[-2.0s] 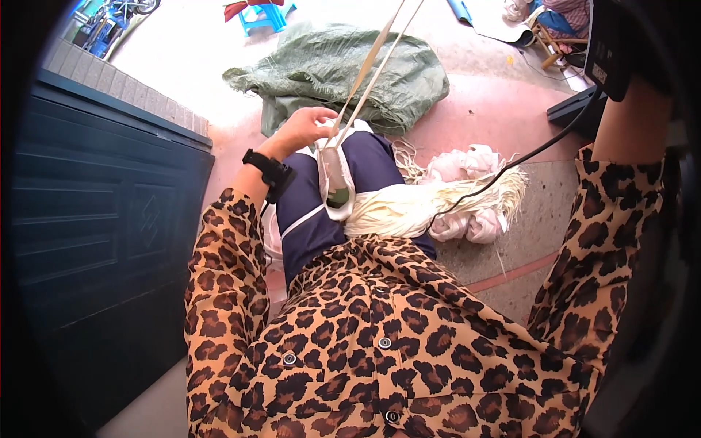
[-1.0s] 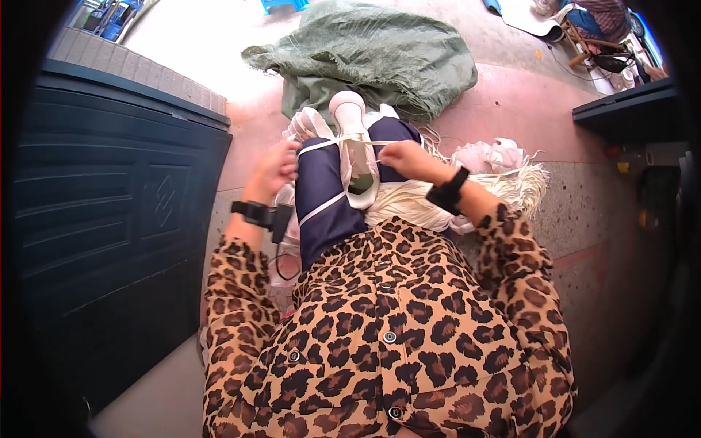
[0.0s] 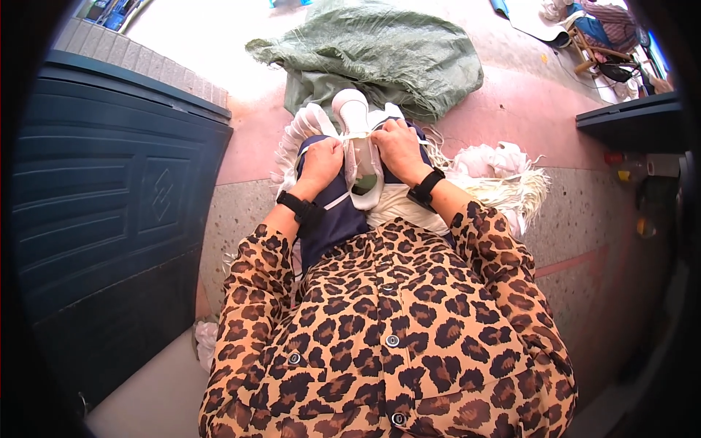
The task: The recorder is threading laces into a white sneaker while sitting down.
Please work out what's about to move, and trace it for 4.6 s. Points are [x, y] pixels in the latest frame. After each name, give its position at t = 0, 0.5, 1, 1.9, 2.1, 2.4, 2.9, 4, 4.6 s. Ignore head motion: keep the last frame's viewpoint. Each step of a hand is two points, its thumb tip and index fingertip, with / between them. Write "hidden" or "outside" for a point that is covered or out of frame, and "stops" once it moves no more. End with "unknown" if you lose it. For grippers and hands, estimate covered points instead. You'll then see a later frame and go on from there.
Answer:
white sneaker: [358, 150] [360, 149] [363, 149] [364, 153] [364, 157] [364, 155] [372, 149] [367, 155] [363, 148]
flat cream shoelace: [357, 135] [363, 134] [362, 141] [373, 127] [375, 128] [386, 119] [396, 137] [487, 130] [360, 140]
left hand: [342, 144]/[339, 146] [350, 142]/[346, 145] [364, 159]/[353, 149] [367, 140]/[365, 136] [366, 131]/[363, 126] [382, 114]/[380, 113] [391, 133]/[392, 130] [365, 111]/[367, 107] [344, 142]/[338, 144]
right hand: [379, 143]/[379, 140] [381, 142]/[387, 143] [377, 154]/[383, 147] [375, 148]/[378, 144] [376, 149]/[374, 141] [375, 150]/[374, 149] [381, 166]/[375, 160] [658, 130]/[650, 120] [365, 150]/[361, 146]

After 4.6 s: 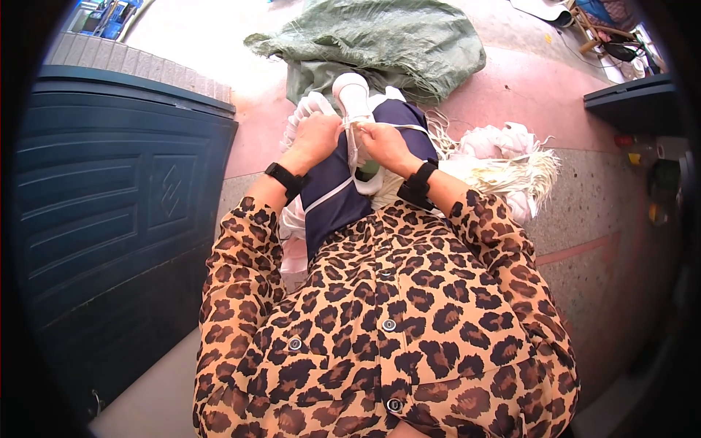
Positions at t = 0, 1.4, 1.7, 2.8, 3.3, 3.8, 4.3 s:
flat cream shoelace: [357, 124] [467, 89] [382, 65] [360, 125] [356, 125] [358, 121] [382, 115]
left hand: [341, 127]/[335, 129] [393, 117]/[391, 112] [311, 83]/[321, 92] [344, 145]/[347, 149] [341, 138]/[341, 144] [355, 143]/[342, 143] [364, 123]/[361, 121]

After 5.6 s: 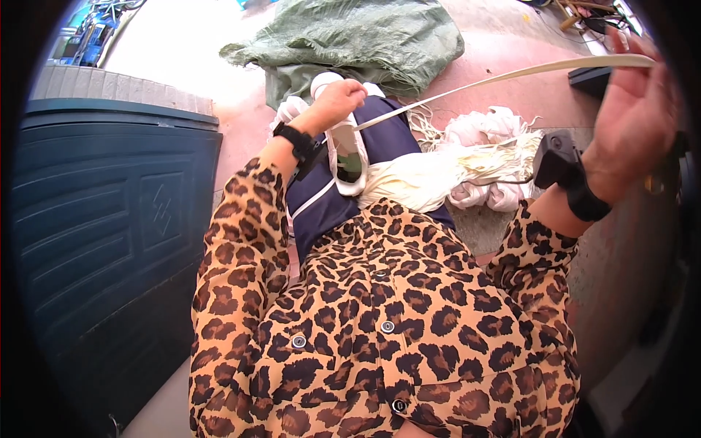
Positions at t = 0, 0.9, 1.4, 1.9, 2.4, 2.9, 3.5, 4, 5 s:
flat cream shoelace: [460, 88] [335, 125] [333, 129] [427, 90] [428, 99] [336, 126] [327, 132] [343, 122] [356, 129]
left hand: [362, 97]/[362, 100] [304, 135]/[308, 123] [309, 126]/[313, 115] [326, 122]/[332, 113] [341, 127]/[344, 128] [213, 76]/[220, 92] [206, 150]/[213, 143] [336, 136]/[337, 137] [350, 135]/[346, 129]

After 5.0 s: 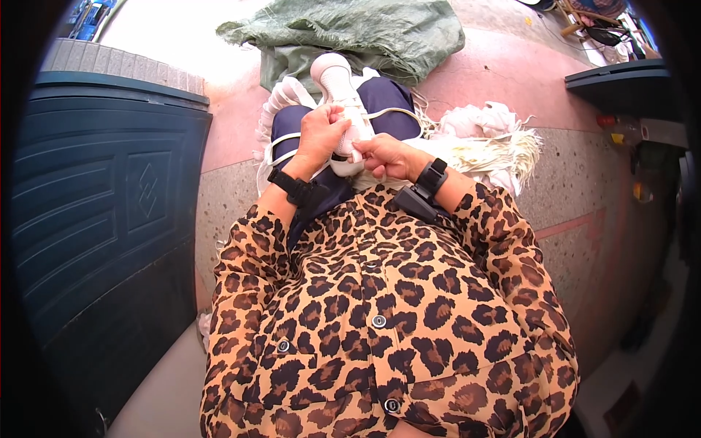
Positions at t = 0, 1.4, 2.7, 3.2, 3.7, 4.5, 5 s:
flat cream shoelace: [353, 116] [339, 115] [337, 117] [340, 118] [341, 118] [337, 120] [344, 117]
left hand: [346, 121]/[342, 115] [361, 158]/[360, 150] [315, 109]/[312, 95] [220, 148]/[224, 147] [129, 185]/[134, 177] [318, 131]/[316, 136] [320, 129]/[318, 130]
right hand: [353, 143]/[354, 152] [361, 117]/[358, 116] [350, 120]/[343, 114] [449, 90]/[445, 81] [543, 115]/[541, 113] [358, 159]/[354, 154] [364, 162]/[354, 156]

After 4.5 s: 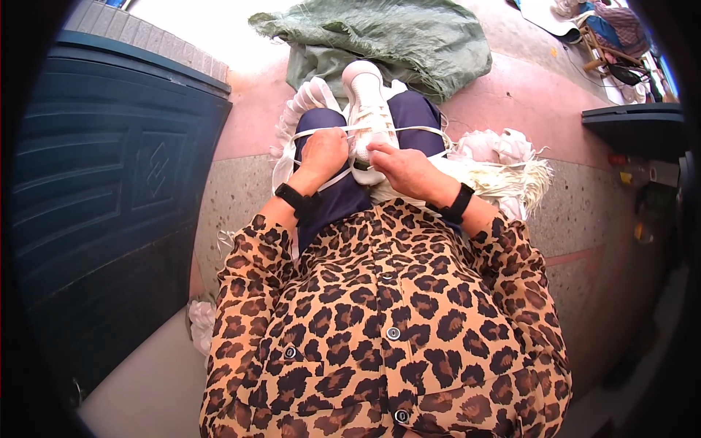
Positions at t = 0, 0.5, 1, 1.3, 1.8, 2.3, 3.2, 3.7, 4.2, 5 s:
flat cream shoelace: [364, 127] [371, 125] [371, 123] [367, 122] [363, 121] [369, 121] [398, 123] [438, 120] [359, 126] [365, 138]
left hand: [343, 136]/[340, 140] [346, 133]/[343, 134] [353, 133]/[344, 138] [358, 149]/[344, 144] [348, 143]/[340, 139] [349, 140]/[345, 135] [337, 125]/[342, 114] [346, 129]/[345, 125] [343, 131]/[342, 127] [329, 120]/[333, 120]
right hand: [381, 169]/[377, 164] [385, 173]/[377, 165] [402, 134]/[403, 137] [395, 134]/[396, 134] [392, 133]/[394, 133] [399, 133]/[399, 132] [458, 86]/[451, 85] [591, 83]/[571, 69] [369, 144]/[360, 146] [401, 160]/[397, 158]

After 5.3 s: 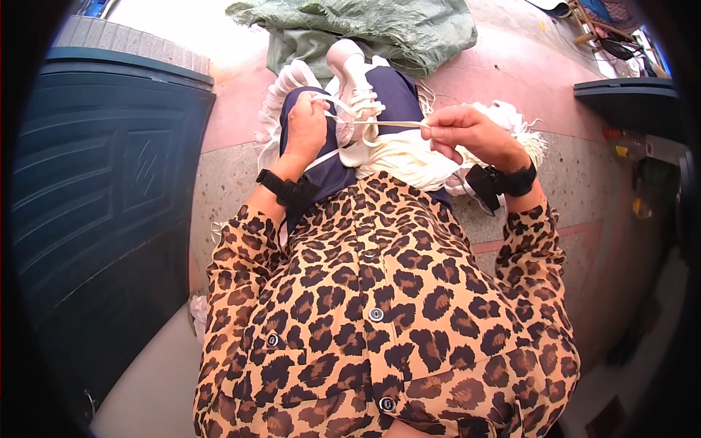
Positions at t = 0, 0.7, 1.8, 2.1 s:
flat cream shoelace: [367, 120] [418, 92] [352, 110] [348, 111]
left hand: [317, 101]/[324, 107] [339, 90]/[336, 80] [248, 85]/[249, 94] [326, 127]/[327, 131]
right hand: [431, 136]/[423, 143] [540, 62]/[540, 93] [419, 101]/[415, 103] [388, 121]/[387, 122]

